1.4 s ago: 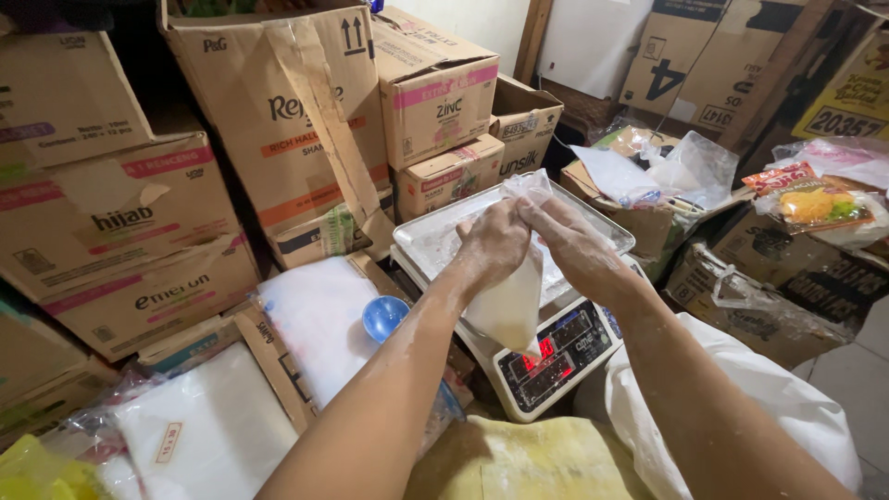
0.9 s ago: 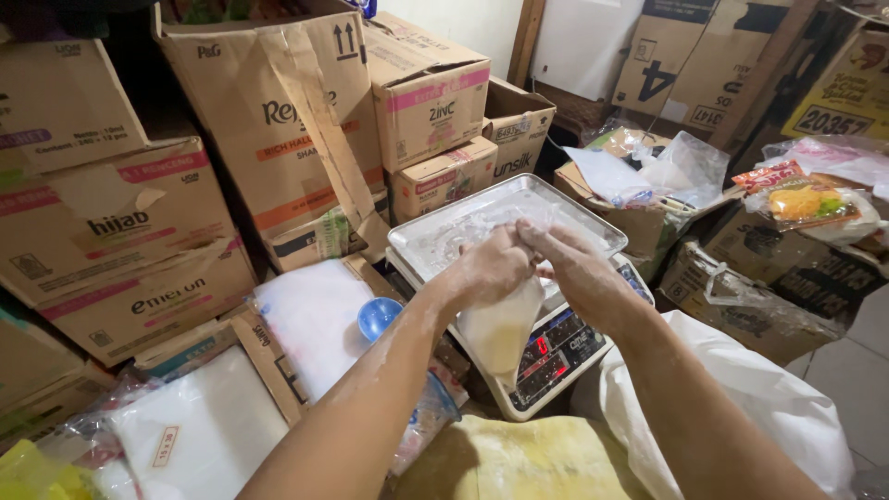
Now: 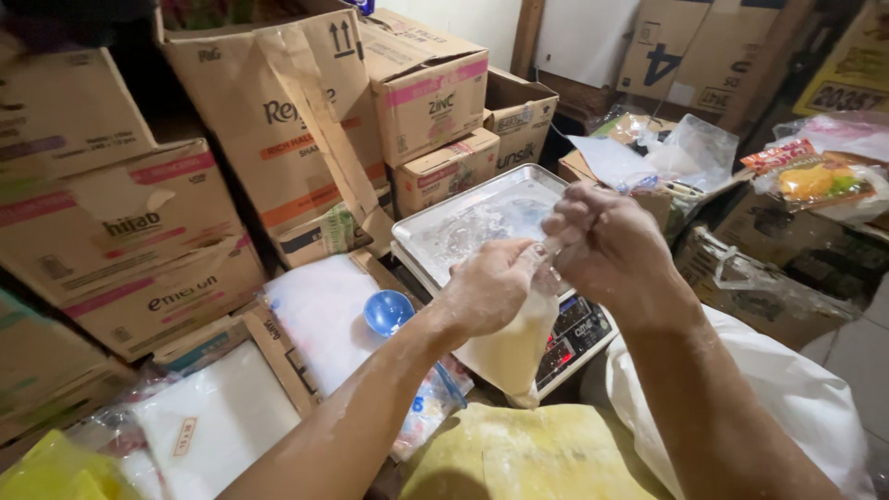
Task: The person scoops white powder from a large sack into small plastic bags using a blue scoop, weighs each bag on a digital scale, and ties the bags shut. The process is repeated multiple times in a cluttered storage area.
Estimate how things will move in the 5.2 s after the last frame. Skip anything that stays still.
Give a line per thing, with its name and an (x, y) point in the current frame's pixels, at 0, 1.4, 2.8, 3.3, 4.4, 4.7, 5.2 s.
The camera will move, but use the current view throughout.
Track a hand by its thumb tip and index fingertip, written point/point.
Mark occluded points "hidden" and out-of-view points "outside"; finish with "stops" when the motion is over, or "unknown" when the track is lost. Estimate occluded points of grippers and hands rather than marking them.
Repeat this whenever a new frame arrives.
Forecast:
small plastic bag filled with white powder: (511, 347) hidden (634, 254) (493, 292) (504, 482) (501, 492) outside
left hand: (531, 248)/(537, 277) (581, 378)/(563, 413) (568, 189)/(566, 193) (504, 231)/(506, 225) (477, 428)/(481, 393) (482, 435)/(485, 404) (472, 419)/(459, 393)
right hand: (589, 185)/(585, 187) (682, 294)/(725, 349) (561, 231)/(538, 222) (512, 258)/(508, 269) (487, 418)/(484, 402) (486, 412)/(484, 405) (487, 424)/(485, 411)

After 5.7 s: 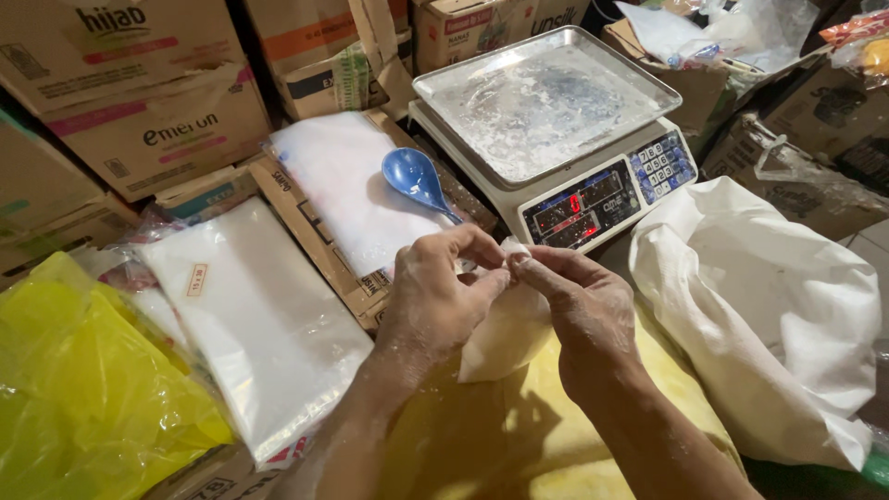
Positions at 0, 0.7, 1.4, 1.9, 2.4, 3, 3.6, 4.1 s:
left hand: (503, 268)/(496, 249) (513, 249)/(500, 258) (507, 249)/(502, 257) (504, 243)/(509, 238) (527, 244)/(517, 235) (510, 246)/(511, 228) (519, 240)/(482, 208) (505, 247)/(483, 205)
right hand: (523, 262)/(520, 254) (528, 262)/(565, 249) (527, 254)/(563, 243) (544, 246)/(577, 229) (544, 276)/(569, 220) (534, 255)/(573, 226) (534, 252)/(584, 232) (546, 262)/(569, 240)

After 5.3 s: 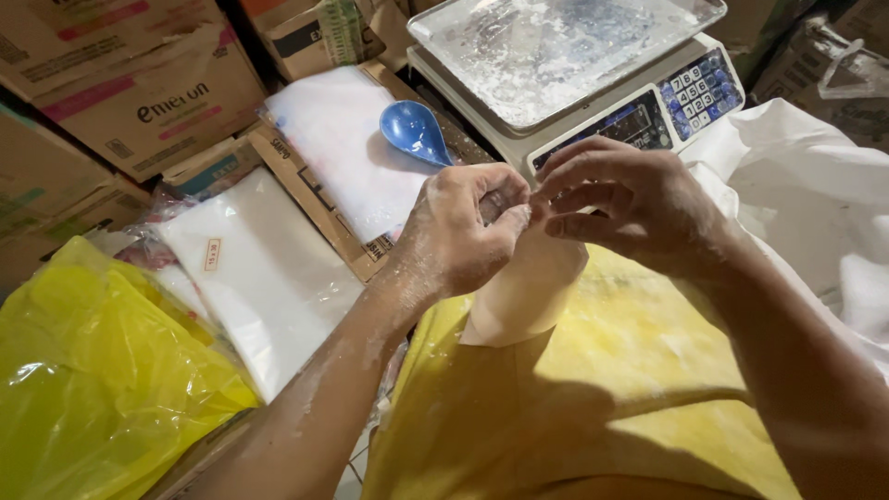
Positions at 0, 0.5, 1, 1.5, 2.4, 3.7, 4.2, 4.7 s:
small plastic bag filled with white powder: (525, 285) (524, 299) (526, 293) (524, 291) (532, 269) outside outside hidden
left hand: (519, 207)/(521, 211) (522, 207)/(531, 208) (522, 207)/(535, 179) (545, 199)/(546, 207) (528, 258)/(491, 220) outside outside outside
right hand: (554, 227)/(541, 199) (551, 227)/(549, 210) (542, 194)/(532, 207) (554, 169)/(540, 191) (530, 295)/(529, 218) outside outside outside

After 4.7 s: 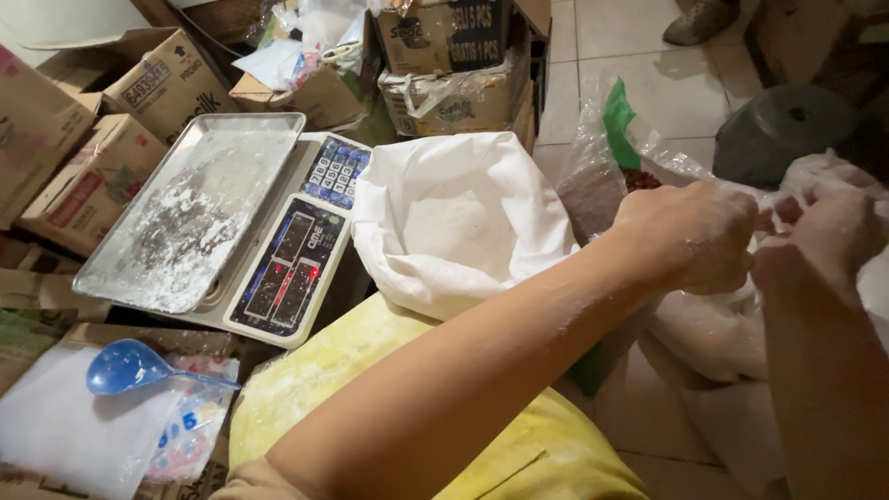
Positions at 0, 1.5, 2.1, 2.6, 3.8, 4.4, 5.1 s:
small clear plastic bag: hidden hidden (112, 476) outside (216, 366) (281, 327) (334, 284)
left hand: (736, 260)/(735, 238) (153, 453)/(127, 433) (121, 456)/(119, 467) (159, 431)/(166, 435) (179, 381)/(150, 364) (254, 325)/(262, 300) (310, 291)/(311, 260)
right hand: (811, 184)/(836, 175) (248, 334)/(258, 296) (157, 447)/(167, 425) (160, 439)/(171, 444) (227, 343)/(224, 338) (310, 285)/(303, 272) (388, 261)/(384, 262)

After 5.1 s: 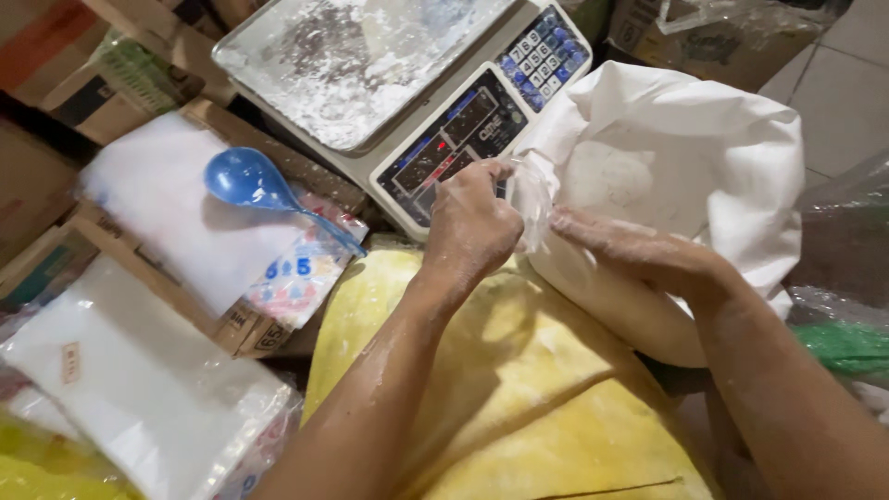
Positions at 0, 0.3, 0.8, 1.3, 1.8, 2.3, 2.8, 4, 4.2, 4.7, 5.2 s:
small clear plastic bag: (525, 208) (542, 193) (492, 182) (497, 202) (479, 214) (474, 214) (471, 216) (472, 207) (472, 212) (536, 218) (570, 214)
translucent plastic scoop container: hidden hidden (623, 172) (620, 172) (617, 173) (614, 174) (607, 180) (614, 164) (622, 189) (638, 240) (649, 191)
left hand: (500, 204)/(510, 165) (530, 194)/(537, 159) (598, 170)/(543, 161) (586, 228)/(526, 166) (573, 233)/(521, 169) (567, 237)/(518, 170) (564, 237)/(513, 171) (545, 183)/(519, 168) (536, 209)/(519, 174) (517, 211)/(515, 168) (556, 164)/(561, 115)
right hand: (588, 211)/(564, 204) (590, 189)/(584, 190) (587, 237)/(608, 216) (628, 199)/(628, 172) (640, 189)/(624, 154) (645, 251)/(616, 193) (633, 249)/(612, 198) (618, 225)/(618, 247) (597, 244)/(603, 255) (644, 230)/(627, 218) (698, 194)/(682, 181)

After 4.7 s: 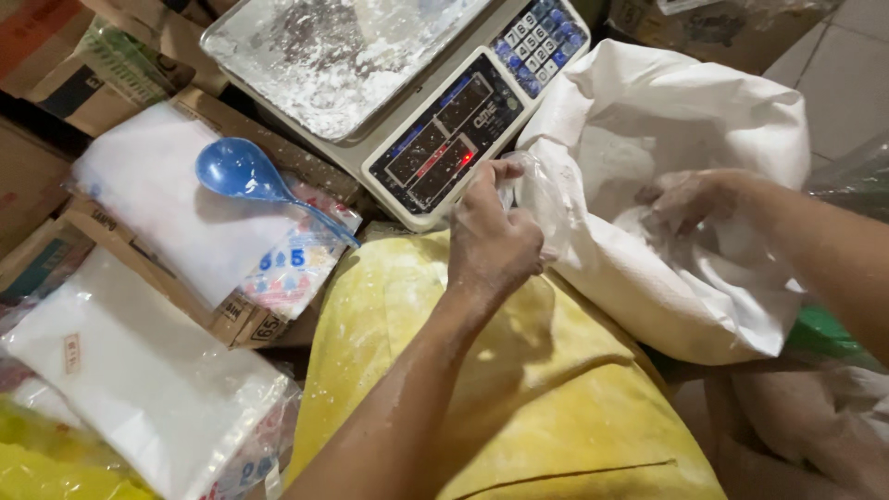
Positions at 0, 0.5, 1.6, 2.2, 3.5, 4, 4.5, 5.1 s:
small clear plastic bag: (535, 215) (569, 212) (646, 181) (687, 177) (690, 186) (687, 190) (677, 184) (618, 190)
translucent plastic scoop container: (642, 233) (653, 184) (831, 93) (882, 36) hidden hidden hidden (730, 193)
left hand: (514, 208)/(513, 162) (555, 160)/(562, 107) (701, 103)/(706, 107) (779, 81)/(774, 92) (749, 76)/(775, 56) (743, 74)/(767, 55) (731, 72)/(752, 51) (642, 107)/(664, 80)
right hand: (648, 224)/(630, 211) (705, 187)/(688, 173) (885, 26)/outside (840, 12)/outside unknown

